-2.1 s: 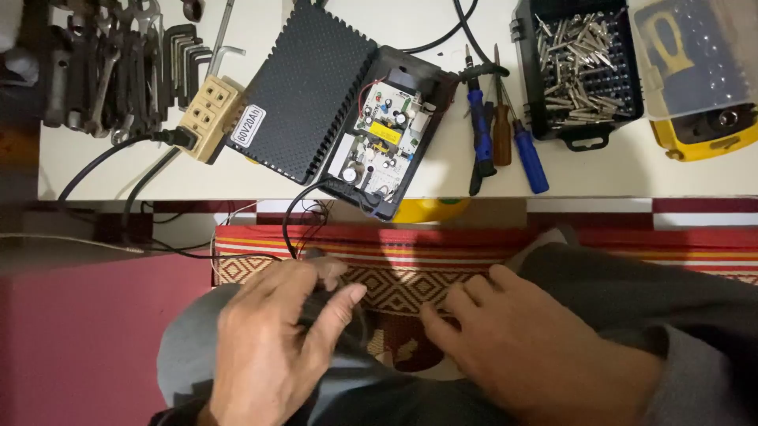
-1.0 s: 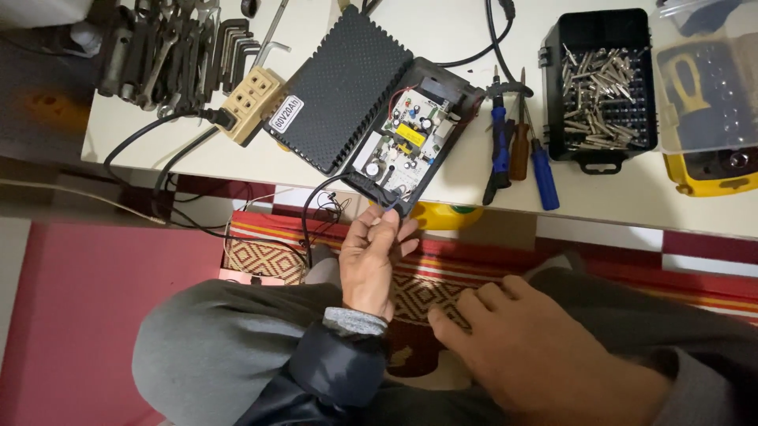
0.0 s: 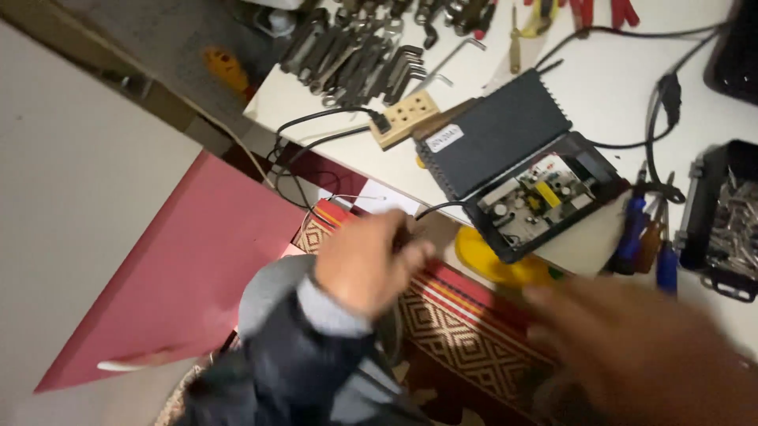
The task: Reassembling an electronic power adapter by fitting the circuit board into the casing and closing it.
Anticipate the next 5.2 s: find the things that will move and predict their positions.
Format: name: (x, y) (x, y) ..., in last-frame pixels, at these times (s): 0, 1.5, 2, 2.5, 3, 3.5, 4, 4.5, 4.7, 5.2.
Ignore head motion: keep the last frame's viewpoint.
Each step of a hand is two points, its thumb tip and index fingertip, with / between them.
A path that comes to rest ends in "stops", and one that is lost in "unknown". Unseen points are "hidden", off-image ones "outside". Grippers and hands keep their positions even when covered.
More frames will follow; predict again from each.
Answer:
black adapter casing with circuit board: (545, 196) (545, 196) (545, 196) (545, 196) (531, 198) (531, 196) (539, 205) (542, 159) (534, 143) (520, 131)
black power plug with cord: (379, 121) (372, 108) (429, 72) (433, 101) (433, 101) (433, 101) (433, 101) (433, 101) (433, 101) hidden
beige power strip: (405, 120) (379, 134) (401, 121) (398, 115) (398, 115) (398, 115) (398, 115) (398, 115) (398, 115) hidden
left hand: (432, 244)/(404, 243) (371, 141)/(379, 120) (377, 161)/(368, 153) (456, 238)/(430, 246) (486, 232)/(469, 239) (485, 226)/(477, 235) (489, 236)/(486, 233) (459, 183)/(439, 187) (444, 158)/(421, 163) (412, 129)/(443, 103)
right hand: (546, 347)/(528, 292) (373, 122)/(385, 115) (425, 84)/(435, 71) (516, 127)/(518, 86) (629, 168)/(635, 158) (616, 212)/(619, 213) (611, 204)/(614, 198) (681, 161)/(678, 172) (670, 169)/(674, 168) (637, 181)/(651, 168)

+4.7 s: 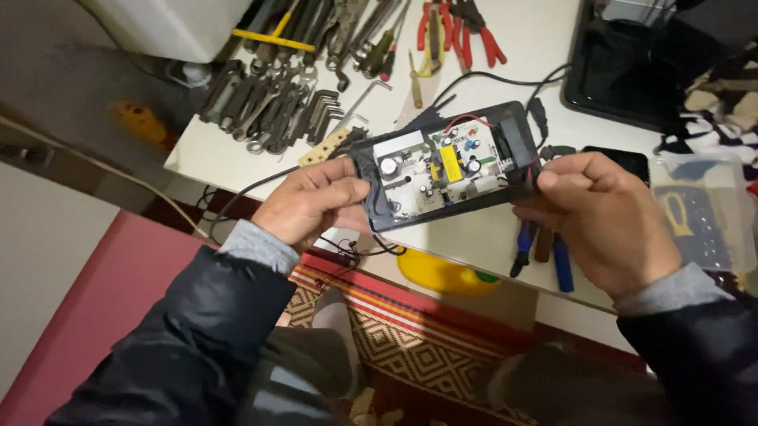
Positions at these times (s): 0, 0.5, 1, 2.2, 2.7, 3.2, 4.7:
black adapter casing with circuit board: (445, 166) (425, 156) (428, 151) (434, 147) (441, 145) stops
left hand: (369, 189)/(349, 196) (336, 167)/(362, 140) (354, 210)/(368, 139) (360, 186)/(372, 126) (354, 190)/(358, 109) (354, 191)/(347, 106) (349, 196)/(340, 115)
right hand: (545, 177)/(548, 176) (523, 189)/(531, 178) (526, 186)/(532, 180) (526, 197)/(536, 184) (531, 197)/(540, 184) stops

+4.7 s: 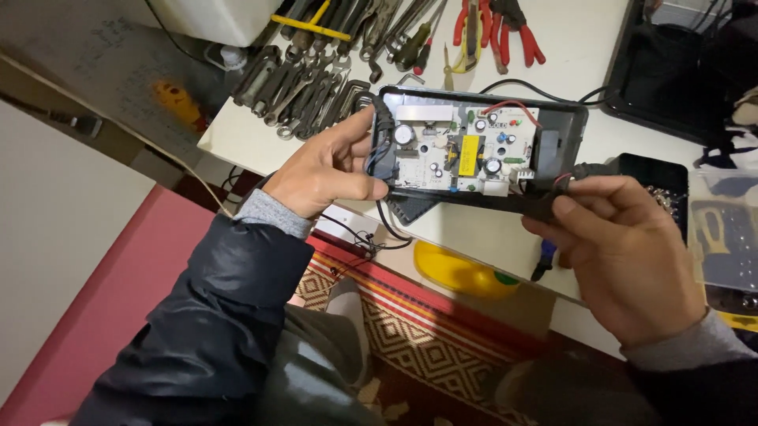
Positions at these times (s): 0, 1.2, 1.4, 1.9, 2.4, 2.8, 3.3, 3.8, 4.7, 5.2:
black adapter casing with circuit board: (476, 148) (473, 151) (471, 152) (476, 157) (475, 157) (475, 160) (479, 158) (484, 174) (483, 177) (484, 187)
left hand: (377, 190)/(374, 107) (381, 191)/(385, 112) (382, 193)/(388, 115) (383, 199)/(376, 112) (381, 201)/(371, 114) (381, 203)/(375, 114) (397, 190)/(405, 149) (376, 126)/(453, 145) (396, 147)/(432, 144) (406, 162)/(447, 161)
right hand: (562, 203)/(576, 197) (564, 205)/(583, 193) (576, 186)/(579, 198) (568, 188)/(577, 195) (581, 188)/(569, 194) (553, 198)/(571, 192) (566, 197)/(572, 191) (580, 196)/(590, 186) (554, 205)/(585, 181) (600, 189)/(613, 186)

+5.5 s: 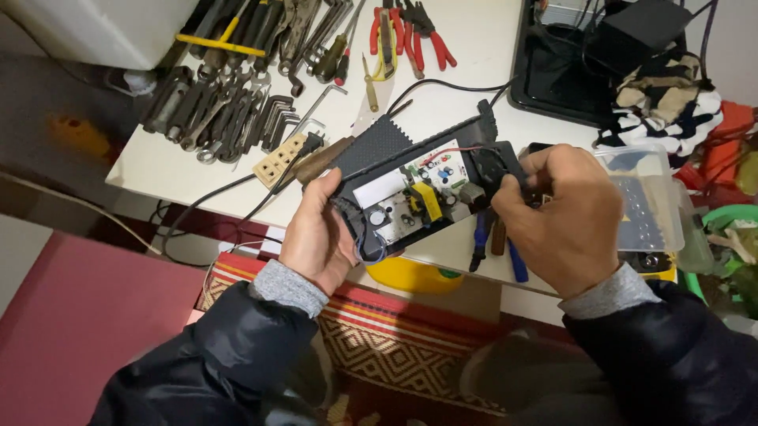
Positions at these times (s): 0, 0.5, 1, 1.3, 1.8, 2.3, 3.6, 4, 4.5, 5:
black adapter casing with circuit board: (412, 189) (419, 200) (424, 208) stops
left hand: (336, 172)/(368, 206) (345, 177)/(376, 177) (352, 180)/(372, 198) (351, 181)/(380, 185) (349, 179)/(389, 183) (350, 181)/(387, 186) (352, 180)/(382, 183) (352, 185)/(381, 189) (354, 183)/(379, 195) (350, 184)/(384, 188)
right hand: (509, 177)/(526, 178) (485, 192)/(489, 156) (498, 190)/(501, 160) (497, 194)/(500, 164) (501, 189)/(501, 160) (501, 190)/(499, 159) (498, 187)/(496, 162) (501, 190)/(501, 161) (494, 192)/(493, 165) (500, 172)/(495, 148)

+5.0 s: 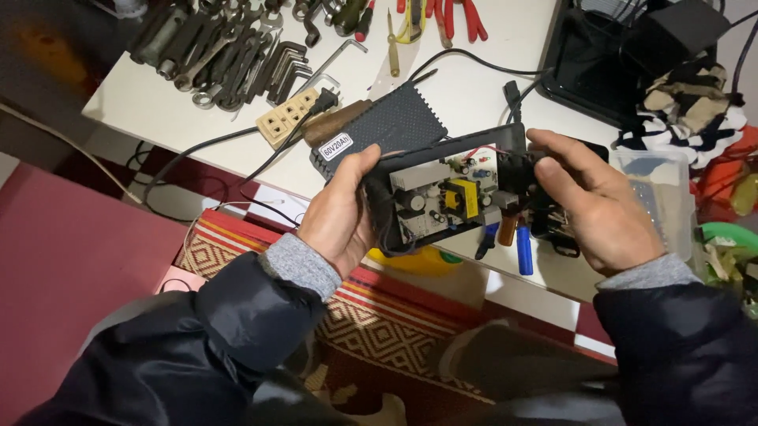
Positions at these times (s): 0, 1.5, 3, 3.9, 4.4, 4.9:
black adapter casing with circuit board: (448, 189) (447, 171) (449, 170) (453, 168) (452, 163) (450, 158)
left hand: (374, 152)/(407, 162) (353, 159)/(377, 151) (362, 153)/(402, 137) (380, 195)/(395, 119) (374, 179)/(383, 118) (365, 166)/(383, 120)
right hand: (540, 161)/(532, 134) (521, 194)/(548, 125) (550, 145)/(526, 125) (545, 147)/(524, 156) (548, 148)/(528, 147) (545, 159)/(526, 141)

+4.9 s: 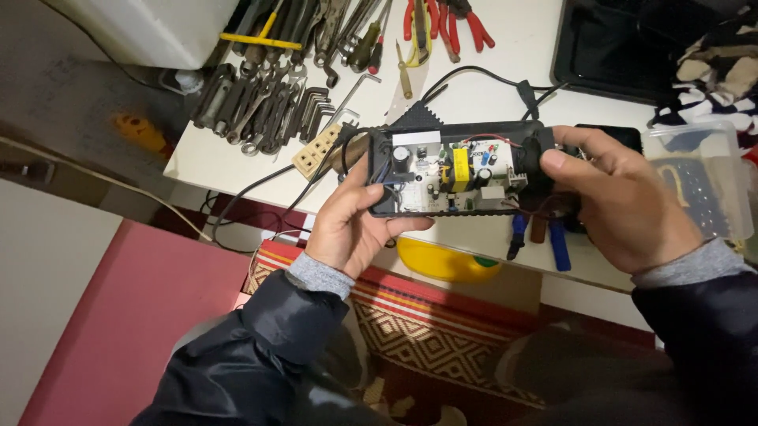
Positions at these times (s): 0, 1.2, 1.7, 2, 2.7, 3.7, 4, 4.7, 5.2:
black adapter casing with circuit board: (457, 169) (455, 173) (453, 171) (448, 170) (448, 172) (451, 179) (448, 185) (443, 186) (453, 184)
left hand: (379, 188)/(394, 144) (380, 193)/(383, 137) (377, 189)/(375, 133) (374, 186)/(371, 132) (390, 204)/(368, 131) (379, 180)/(393, 146) (380, 175)/(404, 167) (367, 170)/(396, 166) (397, 223)/(392, 163)
right hand: (547, 157)/(532, 142) (541, 174)/(537, 123) (536, 196)/(518, 138) (533, 199)/(517, 142) (527, 205)/(512, 148) (532, 213)/(516, 154) (526, 219)/(510, 162) (523, 221)/(506, 154) (526, 218)/(515, 158)

